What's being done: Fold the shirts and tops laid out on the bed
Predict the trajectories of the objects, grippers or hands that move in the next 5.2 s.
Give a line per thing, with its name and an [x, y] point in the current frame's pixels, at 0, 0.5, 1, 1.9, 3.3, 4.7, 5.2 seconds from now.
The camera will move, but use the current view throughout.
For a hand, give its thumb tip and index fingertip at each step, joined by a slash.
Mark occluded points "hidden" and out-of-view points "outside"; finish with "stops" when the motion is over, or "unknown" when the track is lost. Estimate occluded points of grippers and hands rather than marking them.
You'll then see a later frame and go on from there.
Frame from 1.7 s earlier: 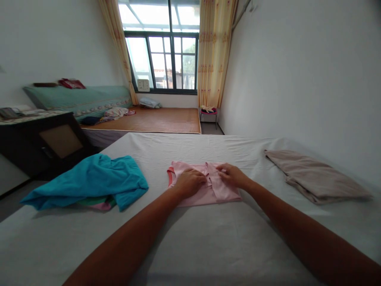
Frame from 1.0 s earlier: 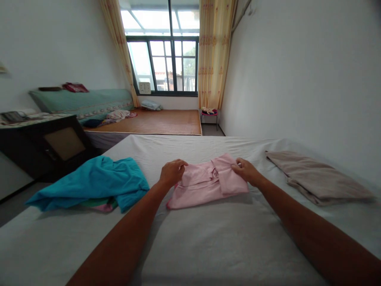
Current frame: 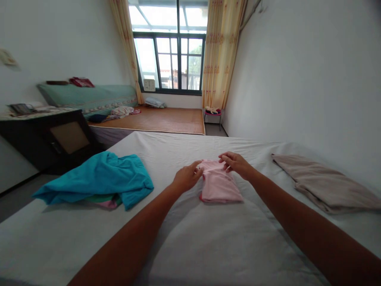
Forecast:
pink shirt: [220, 183] [218, 183] [219, 182] [218, 178] [322, 174] stops
turquoise shirt: [101, 179] [101, 179] [101, 179] [101, 179] [101, 179] [116, 178] [165, 175]
left hand: [201, 170]/[202, 162] [200, 178]/[205, 167] [227, 213]/[235, 200] [228, 208]/[237, 205] [211, 187]/[220, 187] [101, 179]/[99, 181] unknown
right hand: [221, 158]/[218, 159] [220, 164]/[217, 164] [211, 172]/[204, 166] [224, 174]/[222, 174] [286, 168]/[280, 160] [239, 184]/[228, 178] [239, 184]/[229, 178]

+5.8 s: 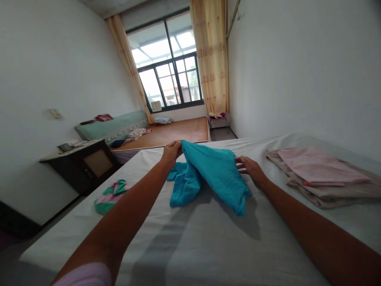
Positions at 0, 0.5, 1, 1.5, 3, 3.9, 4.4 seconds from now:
turquoise shirt: [208, 175] [205, 182] [217, 169] [209, 166] [201, 172] [205, 167] [201, 184]
left hand: [182, 142]/[182, 143] [181, 182]/[180, 183] [170, 185]/[171, 186] [146, 147]/[147, 146] [153, 175]/[158, 173] [156, 179]/[155, 175] [143, 177]/[147, 172]
right hand: [240, 159]/[235, 161] [229, 187]/[227, 187] [260, 149]/[262, 149] unknown

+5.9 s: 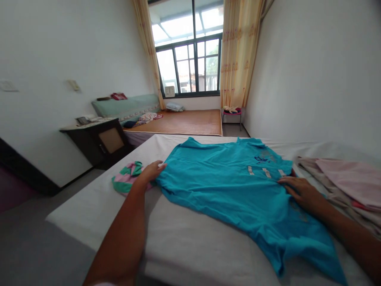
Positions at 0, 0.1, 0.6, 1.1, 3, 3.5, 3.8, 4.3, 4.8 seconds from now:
turquoise shirt: [229, 184] [231, 185] [231, 185] [231, 185] [227, 184] [229, 169] stops
left hand: [167, 165]/[164, 164] [169, 164]/[169, 162] [162, 166]/[162, 162] [145, 183]/[148, 177] [152, 192]/[155, 190] [168, 153]/[167, 155] [170, 161]/[168, 162] [168, 169]/[164, 171] [161, 155]/[162, 158]
right hand: [284, 188]/[278, 183] [285, 188]/[278, 184] [286, 189]/[278, 184] [286, 189]/[278, 184] [318, 254]/[296, 247] [286, 160]/[286, 158] [288, 172]/[293, 181] [285, 176]/[285, 175] [286, 178]/[286, 177]

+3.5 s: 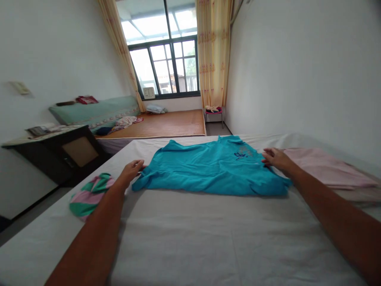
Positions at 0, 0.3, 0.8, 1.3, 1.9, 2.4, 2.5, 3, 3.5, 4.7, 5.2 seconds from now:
left hand: [146, 161]/[146, 163] [148, 170]/[147, 171] [147, 179]/[143, 182] [138, 165]/[140, 167] [137, 164]/[135, 161] [153, 172]/[149, 169] [152, 171]/[149, 166] [152, 170]/[150, 162] [165, 175]/[168, 173] [138, 188]/[134, 188] [123, 168]/[125, 167]
right hand: [260, 154]/[260, 152] [262, 166]/[267, 173] [260, 169]/[260, 169] [262, 172]/[261, 170] [265, 172]/[263, 171] [262, 175]/[261, 172] [264, 175]/[261, 171] [265, 171]/[264, 173] [254, 168]/[251, 162] [241, 184]/[235, 174] [241, 183]/[235, 174]

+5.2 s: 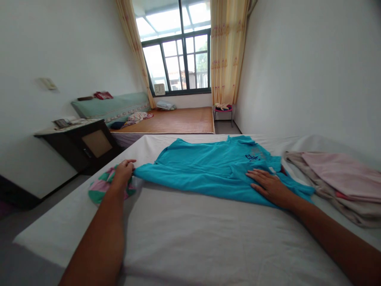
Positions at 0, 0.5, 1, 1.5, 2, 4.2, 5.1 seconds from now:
left hand: [136, 162]/[138, 160] [190, 181]/[194, 172] [172, 170]/[172, 163] [170, 168]/[171, 162] [170, 168]/[171, 162] [162, 158]/[161, 151] [162, 157]/[160, 149]
right hand: [252, 185]/[245, 175] [254, 183]/[248, 173] [255, 184]/[248, 174] [253, 154]/[251, 155] [245, 142]/[250, 139] [266, 171]/[261, 168] [267, 163]/[266, 159]

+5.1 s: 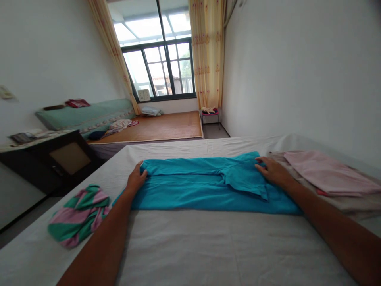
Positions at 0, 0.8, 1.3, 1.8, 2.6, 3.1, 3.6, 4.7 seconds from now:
turquoise shirt: [208, 186] [211, 187] [210, 185] [210, 185] [210, 185] [212, 185] [216, 184] [229, 180]
left hand: [147, 170]/[145, 161] [150, 168]/[148, 162] [152, 170]/[149, 167] [156, 168]/[155, 163] [155, 167]/[154, 163] [140, 169]/[141, 170] [156, 167]/[153, 171] [209, 179]/[211, 174]
right hand: [256, 167]/[254, 162] [263, 163]/[260, 161] [248, 170]/[246, 164] [243, 159]/[241, 156] [243, 154]/[244, 154] [235, 173]/[231, 167] [255, 169]/[247, 167] [255, 175]/[248, 174]

